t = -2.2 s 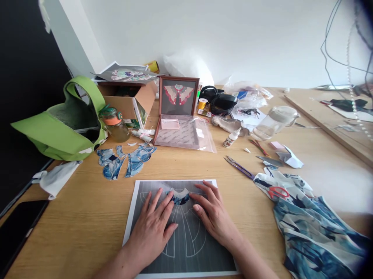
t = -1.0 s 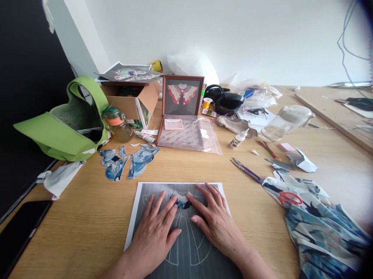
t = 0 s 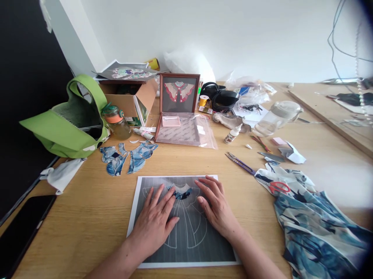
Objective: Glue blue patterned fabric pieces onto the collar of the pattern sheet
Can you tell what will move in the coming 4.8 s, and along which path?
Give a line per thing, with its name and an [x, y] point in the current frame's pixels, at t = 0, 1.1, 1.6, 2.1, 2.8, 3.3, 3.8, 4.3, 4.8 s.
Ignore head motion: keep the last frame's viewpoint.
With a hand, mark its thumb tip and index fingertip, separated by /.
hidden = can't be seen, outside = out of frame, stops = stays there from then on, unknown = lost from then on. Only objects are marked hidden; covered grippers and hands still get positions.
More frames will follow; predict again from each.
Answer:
left hand: [174, 215]/[177, 199] [175, 215]/[175, 200] [175, 215]/[175, 200] [172, 212]/[174, 200] [173, 212]/[173, 198] [170, 207]/[169, 191] stops
right hand: [199, 197]/[194, 183] [203, 194]/[200, 200] [203, 193]/[198, 197] [203, 192]/[198, 196] [201, 193]/[199, 199] [202, 194]/[199, 199] [202, 197]/[193, 194] [201, 197]/[192, 192] [201, 197]/[192, 191]

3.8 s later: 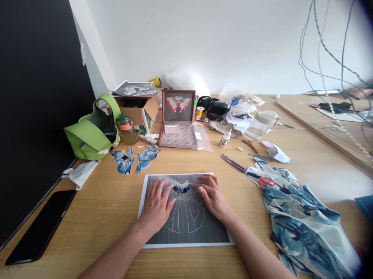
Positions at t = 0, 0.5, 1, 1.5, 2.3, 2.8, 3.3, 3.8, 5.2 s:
left hand: [173, 198]/[173, 186] [173, 198]/[173, 187] [173, 199]/[173, 186] [173, 200]/[173, 187] [173, 199]/[172, 186] [172, 197]/[171, 185] [173, 198]/[176, 184] [176, 199]/[180, 185] [176, 201]/[180, 186]

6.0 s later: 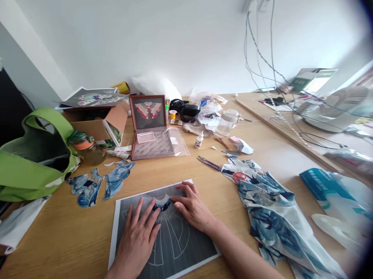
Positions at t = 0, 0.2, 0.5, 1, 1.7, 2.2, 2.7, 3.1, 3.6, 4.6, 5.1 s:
small dark blue fabric strip: hidden hidden hidden hidden hidden [237, 159] [242, 158] [213, 187] [234, 188] [181, 199] [160, 194]
white fabric scrap with blue edge: [228, 169] [228, 169] [228, 169] [228, 169] [234, 168] [238, 166] [235, 170] [207, 197] [225, 195] [222, 196] [222, 196]
left hand: [156, 223]/[160, 210] [155, 223]/[160, 210] [156, 224]/[160, 209] [157, 224]/[159, 209] [155, 224]/[158, 207] [155, 224]/[157, 206] [154, 229]/[156, 208] [217, 194]/[207, 194] unknown
right hand: [175, 204]/[169, 201] [175, 204]/[169, 201] [175, 205]/[170, 201] [182, 196]/[178, 190] [223, 166]/[225, 166] [233, 155]/[237, 160] [244, 157]/[244, 158] [224, 188]/[220, 180] [257, 183]/[255, 180] [185, 204]/[187, 198] [165, 195]/[167, 194]

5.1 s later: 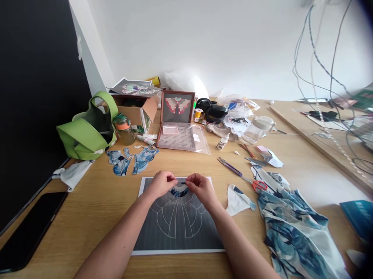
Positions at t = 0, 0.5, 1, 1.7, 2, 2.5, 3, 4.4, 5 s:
left hand: [178, 182]/[177, 184] [172, 181]/[174, 183] [174, 181]/[174, 182] [174, 181]/[174, 181] [170, 179]/[177, 181] stops

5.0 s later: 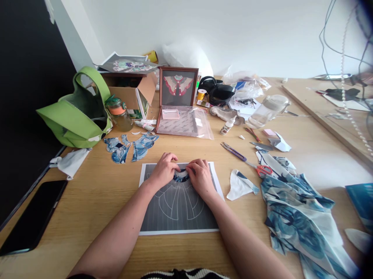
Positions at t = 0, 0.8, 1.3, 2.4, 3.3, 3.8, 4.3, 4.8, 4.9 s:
left hand: [172, 166]/[180, 172] [172, 166]/[180, 172] [173, 167]/[178, 168] [172, 167]/[179, 169] [175, 171]/[179, 169] [175, 171]/[179, 168] [179, 168]/[181, 165] [179, 167]/[181, 168] [181, 167]/[182, 168]

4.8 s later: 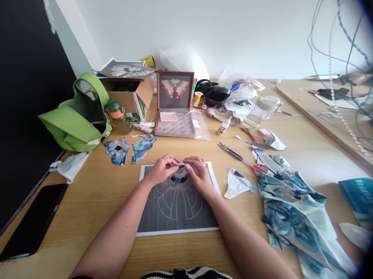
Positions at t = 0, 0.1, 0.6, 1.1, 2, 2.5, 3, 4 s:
small dark blue fabric strip: [181, 165] [182, 165] [185, 164] [184, 164] [175, 158] [188, 146] [191, 143] [190, 143]
left hand: [178, 167]/[180, 168] [179, 168]/[181, 169] [183, 163]/[185, 166] [183, 163]/[183, 168] [172, 159]/[173, 162] [141, 135]/[138, 132] [140, 136]/[138, 132] unknown
right hand: [187, 164]/[184, 165] [184, 167]/[185, 168] [190, 164]/[188, 168] [186, 165]/[186, 167] [174, 160]/[178, 161] [190, 147]/[190, 150] [195, 144]/[192, 149] [194, 145]/[192, 149]

